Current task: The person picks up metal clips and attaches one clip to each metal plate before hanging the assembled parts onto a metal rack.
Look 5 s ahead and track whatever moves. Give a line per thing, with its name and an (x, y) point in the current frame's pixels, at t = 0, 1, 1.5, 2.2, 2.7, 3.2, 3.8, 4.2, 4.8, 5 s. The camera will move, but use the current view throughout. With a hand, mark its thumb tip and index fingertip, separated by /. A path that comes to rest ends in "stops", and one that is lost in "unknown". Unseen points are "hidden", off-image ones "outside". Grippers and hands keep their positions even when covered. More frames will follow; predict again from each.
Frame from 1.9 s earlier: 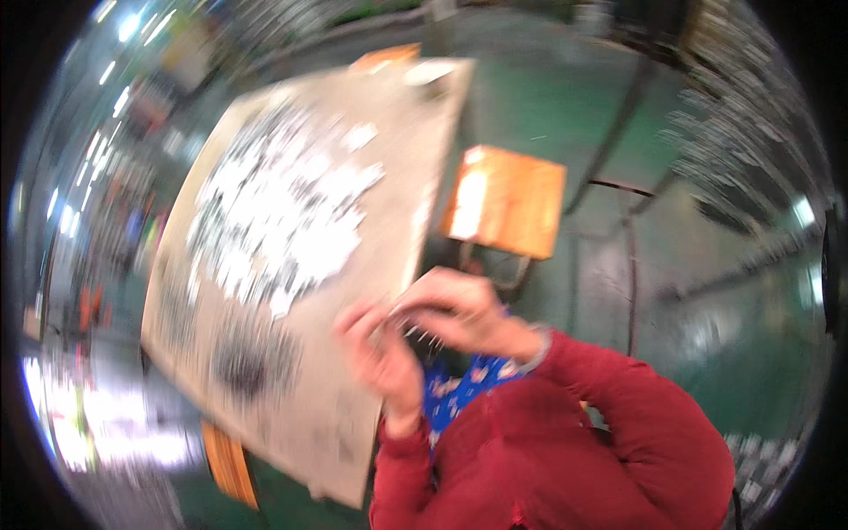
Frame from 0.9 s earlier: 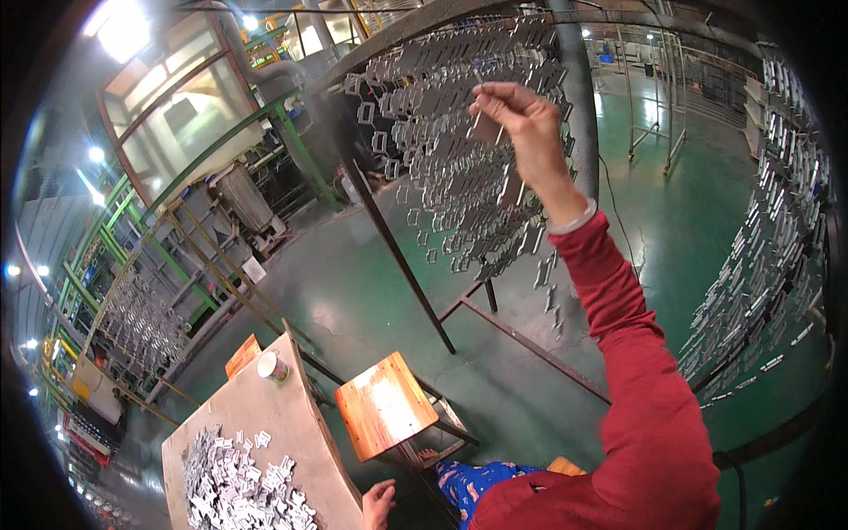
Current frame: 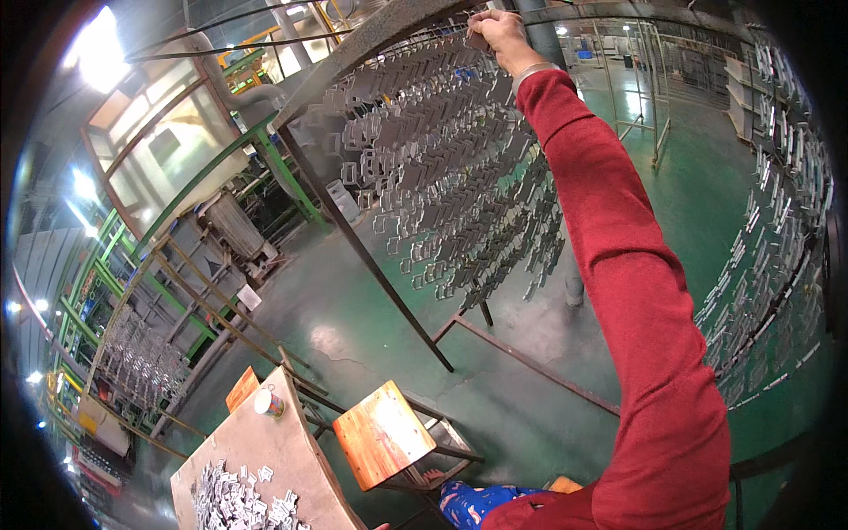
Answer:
left hand: (386, 528)/(387, 521) outside outside outside outside outside outside outside outside outside
right hand: (472, 24)/(471, 21) (289, 485)/(276, 481) outside outside (319, 526)/outside outside outside outside outside outside

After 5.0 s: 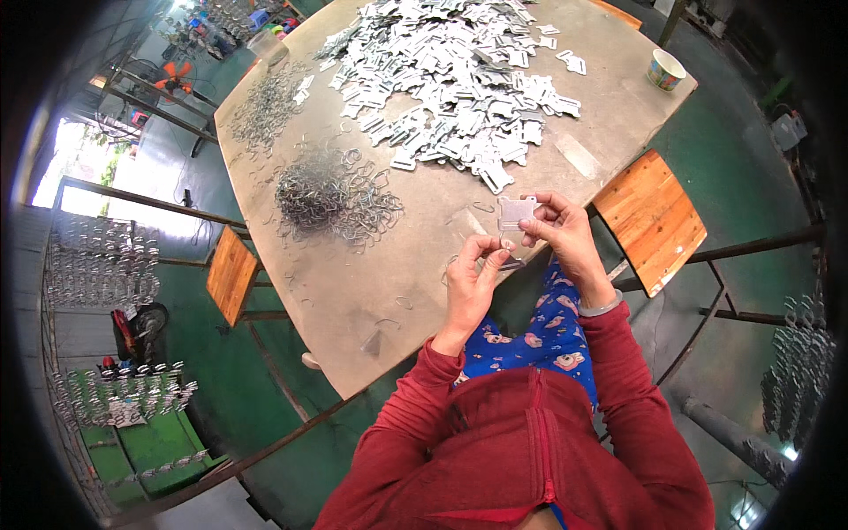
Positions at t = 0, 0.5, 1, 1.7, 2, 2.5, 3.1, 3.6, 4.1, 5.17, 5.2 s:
flat metal plate: (510, 262) (520, 283) (508, 261) (525, 303) (528, 303) hidden hidden hidden hidden hidden hidden
flat metal plate: (517, 216) (517, 231) (516, 233) (540, 280) (537, 285) (538, 283) (523, 285) hidden hidden hidden hidden
flat metal plate: hidden hidden hidden hidden hidden hidden (509, 183) (539, 232) (560, 282) (571, 306) (569, 307)
wire hook clip: hidden hidden hidden (528, 258) (539, 274) (531, 265) (517, 274) (530, 260) hidden hidden hidden
left hand: (503, 250)/(503, 246) (518, 270)/(515, 263) (407, 229)/(400, 223) (517, 262)/(522, 257) (529, 269)/(531, 265) (529, 269)/(532, 266) (508, 281)/(508, 274) (525, 273)/(527, 267) (540, 304)/(532, 264) (402, 229)/(403, 228) (405, 232)/(406, 231)
right hand: (523, 225)/(525, 202) (535, 230)/(538, 206) (537, 231)/(538, 227) (554, 282)/(561, 278) (553, 288)/(557, 281) (552, 288)/(554, 283) (504, 195)/(513, 150) (550, 247)/(555, 188) (581, 280)/(593, 266) (587, 307)/(597, 295) (587, 308)/(597, 295)

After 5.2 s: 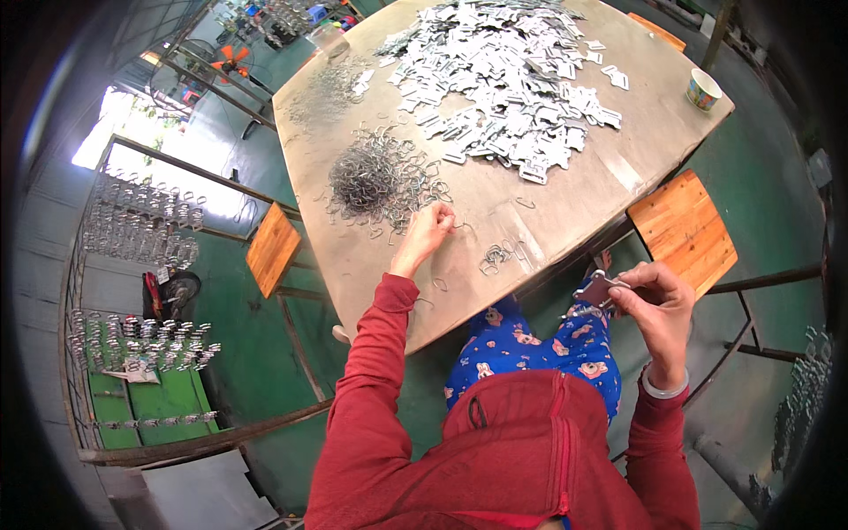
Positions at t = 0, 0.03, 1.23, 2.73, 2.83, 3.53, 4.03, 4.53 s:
flat metal plate: (598, 290) (596, 290) (572, 278) hidden hidden hidden hidden hidden
flat metal plate: hidden hidden hidden hidden hidden (580, 225) (577, 253) (571, 259)
wire hook clip: (462, 228) (463, 233) (567, 263) (568, 280) (569, 280) hidden hidden hidden
wire hook clip: hidden hidden hidden hidden hidden hidden (460, 230) (552, 238)
left hand: (446, 213)/(447, 213) (449, 217)/(450, 216) (562, 264)/(565, 258) (564, 291)/(562, 283) (565, 289)/(563, 284) (574, 272)/(576, 267) (458, 243)/(454, 237) (540, 250)/(544, 244)
right hand: (613, 292)/(623, 281) (612, 293)/(622, 282) (587, 278)/(592, 273) (535, 183)/(535, 168) (540, 179)/(537, 167) (594, 228)/(599, 214) (590, 259)/(596, 244) (585, 264)/(590, 254)

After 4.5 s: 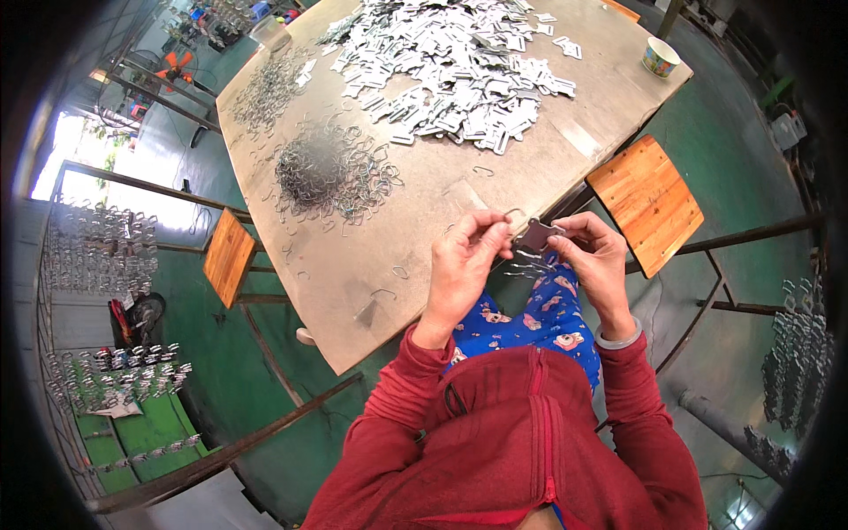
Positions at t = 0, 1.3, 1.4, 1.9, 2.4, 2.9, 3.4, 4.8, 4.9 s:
flat metal plate: hidden hidden (506, 135) (526, 192) (532, 221) (529, 226) (528, 251) hidden hidden
flat metal plate: hidden hidden hidden hidden hidden hidden hidden (538, 151) (533, 169)
wire hook clip: hidden hidden hidden hidden hidden (384, 197) (519, 228) (531, 242) (534, 242)
left hand: (502, 230)/(506, 223) (523, 258)/(521, 252) (519, 254)/(519, 249) (522, 246)/(523, 241) (404, 213)/(399, 212) (385, 205)/(382, 200) (514, 239)/(515, 231) (524, 254)/(524, 245) (526, 253)/(527, 244)
right hand: (552, 240)/(556, 229) (509, 136)/(506, 120) (517, 139)/(513, 126) (544, 194)/(539, 176) (552, 226)/(550, 208) (550, 231)/(548, 212) (545, 255)/(547, 242) (532, 148)/(537, 132) (535, 160)/(534, 150)

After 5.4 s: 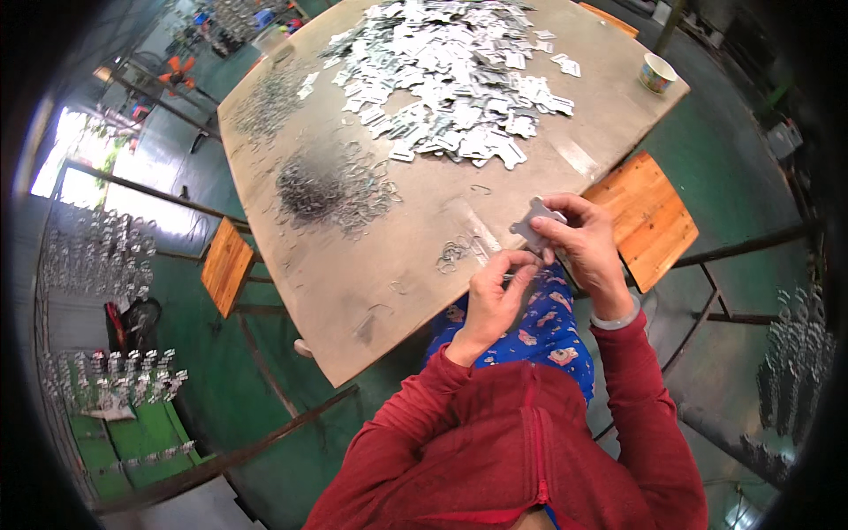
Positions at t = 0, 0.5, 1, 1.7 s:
flat metal plate: (535, 225) (537, 238) (529, 243) (527, 248)
left hand: (531, 268)/(530, 261) (346, 233)/(342, 232) (367, 230)/(372, 226) (511, 241)/(513, 232)
right hand: (539, 221)/(539, 206) (539, 243)/(539, 226) (532, 248)/(531, 236) (523, 255)/(522, 243)

